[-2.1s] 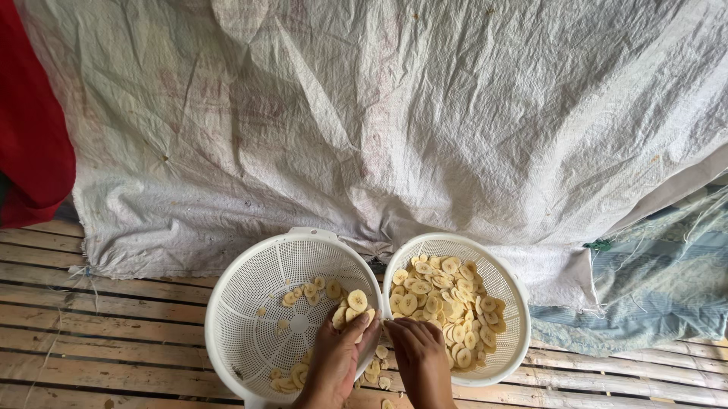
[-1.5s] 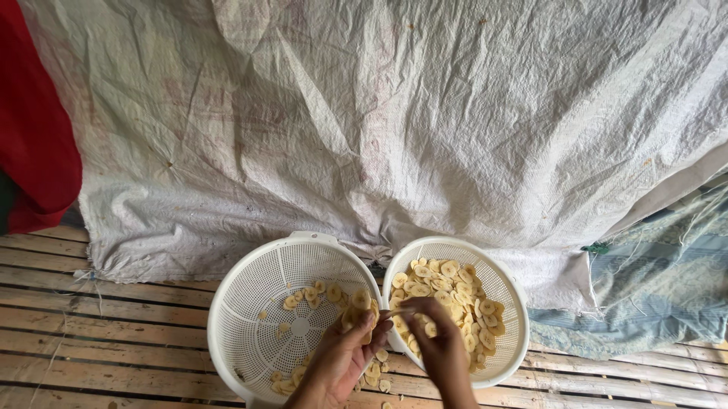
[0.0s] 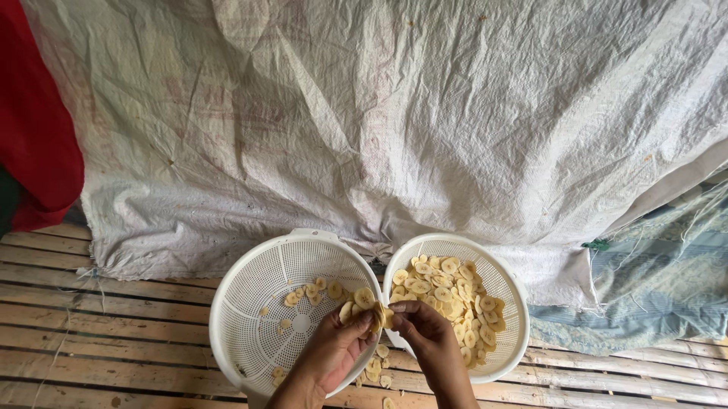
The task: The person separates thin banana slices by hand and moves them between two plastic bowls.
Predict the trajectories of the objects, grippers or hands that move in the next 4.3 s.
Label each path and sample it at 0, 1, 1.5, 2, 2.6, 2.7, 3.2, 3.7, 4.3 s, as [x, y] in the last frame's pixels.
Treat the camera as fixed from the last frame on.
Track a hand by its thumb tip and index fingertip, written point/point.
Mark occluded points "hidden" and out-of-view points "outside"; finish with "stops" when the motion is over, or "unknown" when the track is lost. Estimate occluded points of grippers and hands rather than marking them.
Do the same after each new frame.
left hand: [368, 317]/[376, 312] [369, 314]/[374, 312] [361, 311]/[373, 308] [348, 302]/[371, 303] [354, 304]/[375, 301] [353, 303]/[374, 301] [360, 308]/[380, 305] [353, 298]/[377, 311] [351, 301]/[375, 302]
right hand: [396, 320]/[392, 311] [438, 289]/[437, 273] [387, 323]/[384, 310] [404, 313]/[406, 291] [395, 305]/[391, 291] [423, 293]/[419, 281] [389, 313]/[382, 297] [366, 342]/[363, 308] [399, 302]/[402, 279]

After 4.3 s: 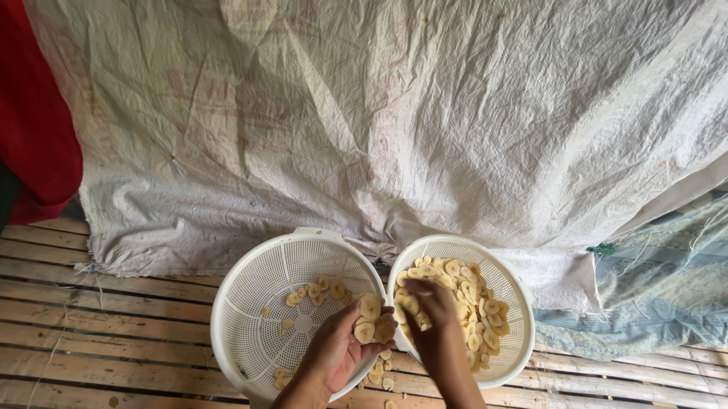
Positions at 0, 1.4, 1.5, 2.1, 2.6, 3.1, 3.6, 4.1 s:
handful of banana slices: [373, 320] [386, 322] [387, 321] [381, 319] [376, 318] [367, 307] [369, 310] [367, 318]
left hand: [355, 302]/[379, 303] [383, 312]/[397, 312] [382, 311]/[397, 310] [377, 326]/[391, 309] [370, 322]/[385, 299] [367, 315]/[373, 292] [373, 322]/[374, 295] [379, 326]/[383, 308]
right hand: [404, 304]/[408, 280] [396, 305]/[391, 302] [399, 302]/[393, 298] [378, 308]/[377, 299] [434, 281]/[436, 271] [378, 323]/[378, 311] [422, 295]/[421, 280] [387, 324]/[385, 307]

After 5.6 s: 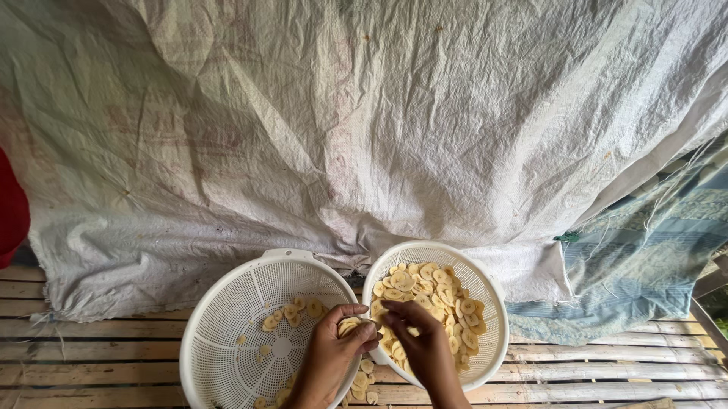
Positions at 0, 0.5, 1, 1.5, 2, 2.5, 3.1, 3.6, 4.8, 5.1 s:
handful of banana slices: [354, 328] [355, 328] [352, 324] [349, 322] [355, 326] [357, 326] [357, 313] hidden hidden hidden
handful of banana slices: hidden hidden hidden hidden hidden hidden hidden [324, 370] [325, 335] [321, 332]
left hand: [368, 325]/[368, 314] [348, 318]/[363, 305] [340, 319]/[354, 303] [339, 321]/[349, 306] [347, 324]/[359, 311] [350, 325]/[354, 311] [349, 310]/[353, 296] [353, 320]/[346, 326] [318, 326]/[333, 321] [318, 324]/[330, 316]
right hand: [388, 320]/[385, 305] [370, 327]/[370, 311] [361, 342]/[356, 323] [413, 305]/[412, 289] [365, 337]/[362, 321] [416, 299]/[414, 286] [425, 302]/[423, 286] [439, 296]/[433, 286] [338, 331]/[334, 312] [354, 317]/[348, 312]

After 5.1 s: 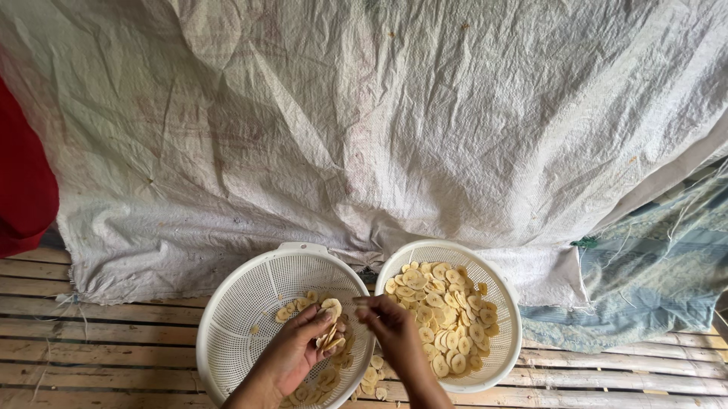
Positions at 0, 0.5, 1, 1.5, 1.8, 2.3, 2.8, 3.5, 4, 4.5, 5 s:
handful of banana slices: [330, 325] [348, 335] [357, 336] [359, 338] [358, 328] [353, 337] [343, 317] [359, 318] [355, 322] [349, 317] [343, 324]
left hand: [327, 317]/[340, 311] [354, 323]/[363, 325] [362, 323]/[374, 325] [360, 321]/[373, 319] [353, 321]/[368, 313] [357, 323]/[367, 325] [342, 311]/[350, 301] [354, 316]/[367, 306] [343, 320]/[350, 315] [345, 318]/[349, 307] [345, 321]/[349, 318]
right hand: [363, 313]/[357, 307] [368, 304]/[362, 301] [379, 305]/[372, 309] [397, 296]/[389, 293] [422, 290]/[419, 278] [372, 319]/[370, 313] [413, 301]/[417, 289] [389, 325]/[387, 302] [394, 304]/[388, 289] [373, 326]/[370, 306] [363, 317]/[361, 308]

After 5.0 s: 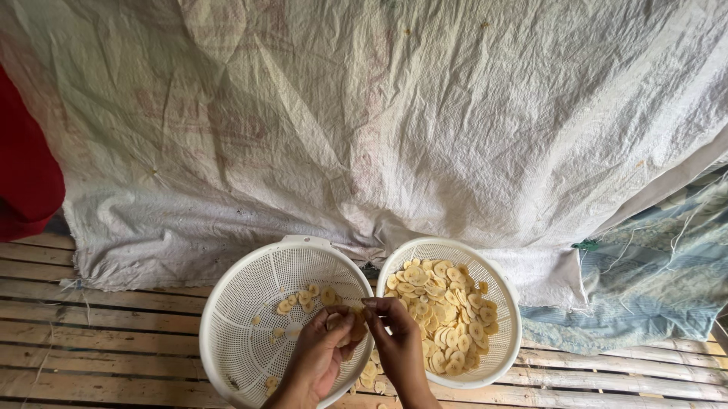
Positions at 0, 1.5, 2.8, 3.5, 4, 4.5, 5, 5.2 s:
handful of banana slices: [347, 322] [340, 315] [354, 325] [358, 323] [362, 322] [353, 324] [353, 323] [353, 306]
left hand: [348, 319]/[352, 315] [347, 319]/[348, 301] [340, 312]/[363, 307] [349, 317]/[360, 296] [352, 317]/[355, 293] [347, 319]/[353, 294] [348, 320]/[352, 293] [350, 304]/[343, 269]
right hand: [366, 315]/[365, 306] [383, 319]/[383, 310] [378, 340]/[376, 315] [414, 303]/[408, 291] [381, 319]/[381, 309] [433, 298]/[433, 278] [395, 309]/[389, 303] [432, 289]/[436, 273]

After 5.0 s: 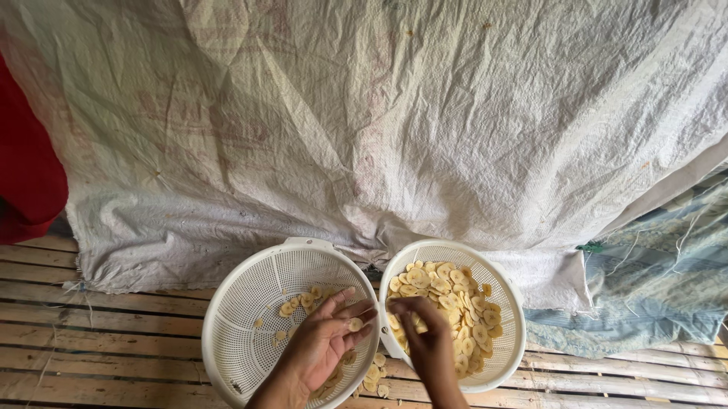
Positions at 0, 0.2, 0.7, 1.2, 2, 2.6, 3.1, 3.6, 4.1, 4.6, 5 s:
handful of banana slices: [354, 324] [354, 307] hidden hidden hidden hidden hidden hidden hidden hidden hidden
handful of banana slices: hidden hidden [340, 327] [345, 331] [320, 329] [331, 323] [332, 318] [336, 313] [333, 316] [339, 322] [341, 320]
left hand: [349, 321]/[353, 293] [351, 305]/[344, 270] [350, 279]/[350, 270] [344, 335]/[350, 313] [319, 324]/[331, 315] [314, 307]/[338, 308] [319, 313]/[336, 299] [326, 315]/[334, 297] [325, 315]/[335, 301] [332, 319]/[342, 312] [335, 318]/[341, 315]
right hand: [396, 310]/[390, 303] [434, 290]/[438, 274] [441, 292]/[437, 282] [372, 331]/[368, 309] [365, 324]/[359, 307] [419, 287]/[417, 277] [344, 337]/[334, 315] [348, 336]/[341, 315] [407, 293]/[414, 270] [377, 304]/[372, 298] [354, 322]/[353, 297]

